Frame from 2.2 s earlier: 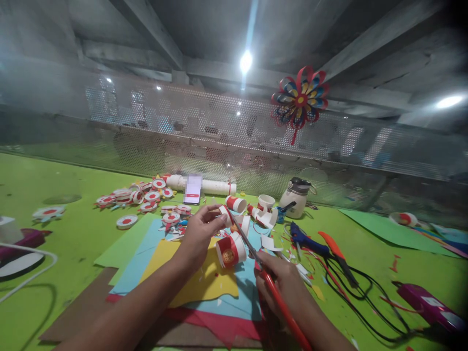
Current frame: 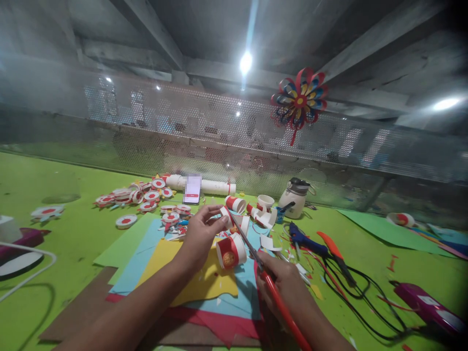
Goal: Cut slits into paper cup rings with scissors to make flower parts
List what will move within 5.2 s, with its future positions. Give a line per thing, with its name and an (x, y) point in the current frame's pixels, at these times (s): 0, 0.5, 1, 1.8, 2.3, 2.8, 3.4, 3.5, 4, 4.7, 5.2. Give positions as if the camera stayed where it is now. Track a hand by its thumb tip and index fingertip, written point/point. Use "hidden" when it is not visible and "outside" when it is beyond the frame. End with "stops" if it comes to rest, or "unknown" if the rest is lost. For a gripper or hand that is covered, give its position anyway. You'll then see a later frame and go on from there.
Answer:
right hand: (265, 277)/(256, 277) (265, 278)/(251, 271) (265, 277)/(257, 280) (266, 279)/(254, 272) (269, 278)/(254, 270) (267, 279)/(252, 261) (268, 274)/(254, 253) (268, 273)/(255, 253) (271, 275)/(256, 255) (273, 270)/(258, 249) (273, 270)/(258, 252)

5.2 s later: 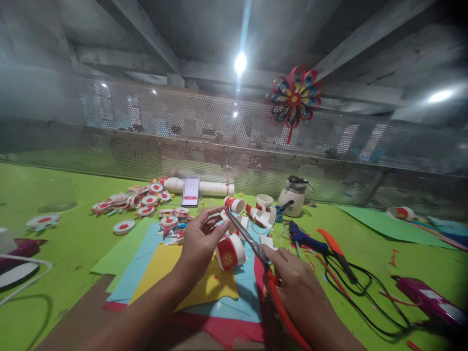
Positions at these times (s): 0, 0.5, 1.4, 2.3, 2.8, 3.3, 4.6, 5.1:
large scissors with red and yellow handles: (267, 266) (270, 266) (269, 268) (272, 270) (275, 266) (276, 253) (262, 266) (262, 264)
shallow paper cup ring: (224, 216) (224, 216) (224, 214) (225, 216) (227, 218) (229, 221) (236, 225) (239, 225)
left hand: (231, 222)/(226, 208) (229, 220)/(217, 202) (229, 223)/(217, 200) (231, 225)/(219, 204) (230, 224)/(218, 203) (231, 227)/(230, 208) (241, 239)/(237, 213) (242, 234)/(241, 210)
right hand: (272, 271)/(257, 252) (274, 271)/(258, 255) (269, 274)/(254, 255) (275, 276)/(258, 253) (275, 270)/(259, 252) (276, 253)/(265, 244) (261, 259)/(261, 249) unknown

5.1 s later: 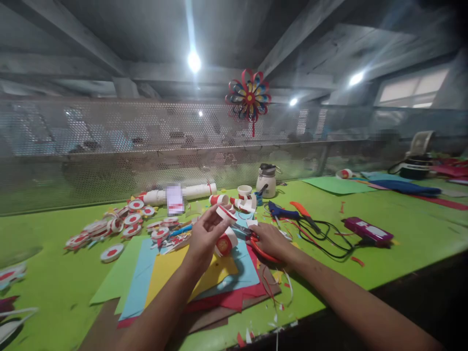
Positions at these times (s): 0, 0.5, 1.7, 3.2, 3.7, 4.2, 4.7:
shallow paper cup ring: (225, 214) (226, 219) (180, 223) (207, 233) (207, 233) (213, 236) (213, 230)
red and white paper cup with gold emblem: (225, 242) (225, 242) (225, 242) (236, 218) (251, 202) (262, 198) (258, 208)
left hand: (229, 220)/(225, 203) (233, 226)/(228, 206) (188, 216)/(187, 219) (213, 231)/(211, 235) (216, 235)/(212, 237) (219, 241)/(217, 238) (218, 241)/(215, 222)

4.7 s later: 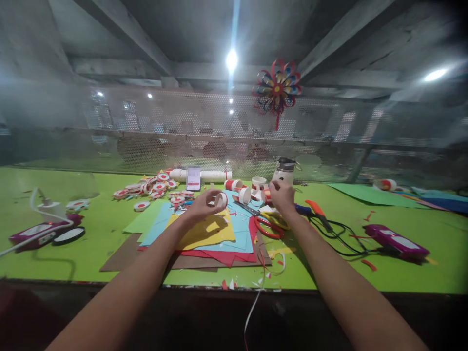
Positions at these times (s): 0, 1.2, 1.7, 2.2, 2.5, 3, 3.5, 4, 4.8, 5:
large scissors with red and yellow handles: (258, 217) (257, 217) (262, 211) (242, 196) (237, 189) (242, 178) (240, 178) (240, 182) (243, 177) (243, 175)
shallow paper cup ring: (220, 200) (201, 199) (197, 198) (196, 199) (203, 193) (216, 193) (214, 197) (211, 192) stops
left hand: (222, 209)/(223, 194) (199, 189)/(203, 191) (195, 190)/(202, 192) (194, 191)/(198, 191) (202, 188)/(204, 187) (216, 188)/(220, 189) (216, 190)/(221, 191) (210, 186)/(213, 185) stops
right hand: (268, 187)/(269, 182) (263, 220)/(262, 216) (268, 217)/(265, 213) (243, 214)/(242, 213) (234, 206)/(240, 220) (244, 211)/(238, 212) (237, 207)/(234, 209) (238, 203)/(240, 221) (242, 196)/(237, 210) (242, 195)/(240, 207)

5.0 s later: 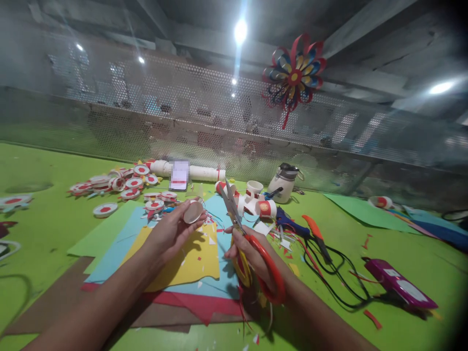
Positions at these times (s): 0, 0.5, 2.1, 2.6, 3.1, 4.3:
large scissors with red and yellow handles: (241, 234) (230, 247) (232, 248) (235, 246) (230, 249) (234, 254)
shallow paper cup ring: (194, 212) (185, 205) (190, 206) (192, 205) (190, 204) (186, 208)
left hand: (193, 204)/(199, 201) (180, 202)/(191, 197) (191, 199)/(203, 202) (185, 201)/(201, 192) (189, 198)/(201, 194) (183, 196)/(200, 197)
right hand: (234, 231)/(229, 242) (223, 252)/(219, 253) (229, 243)/(223, 263) (236, 240)/(224, 253) (234, 244)/(226, 265) (238, 244)/(220, 260)

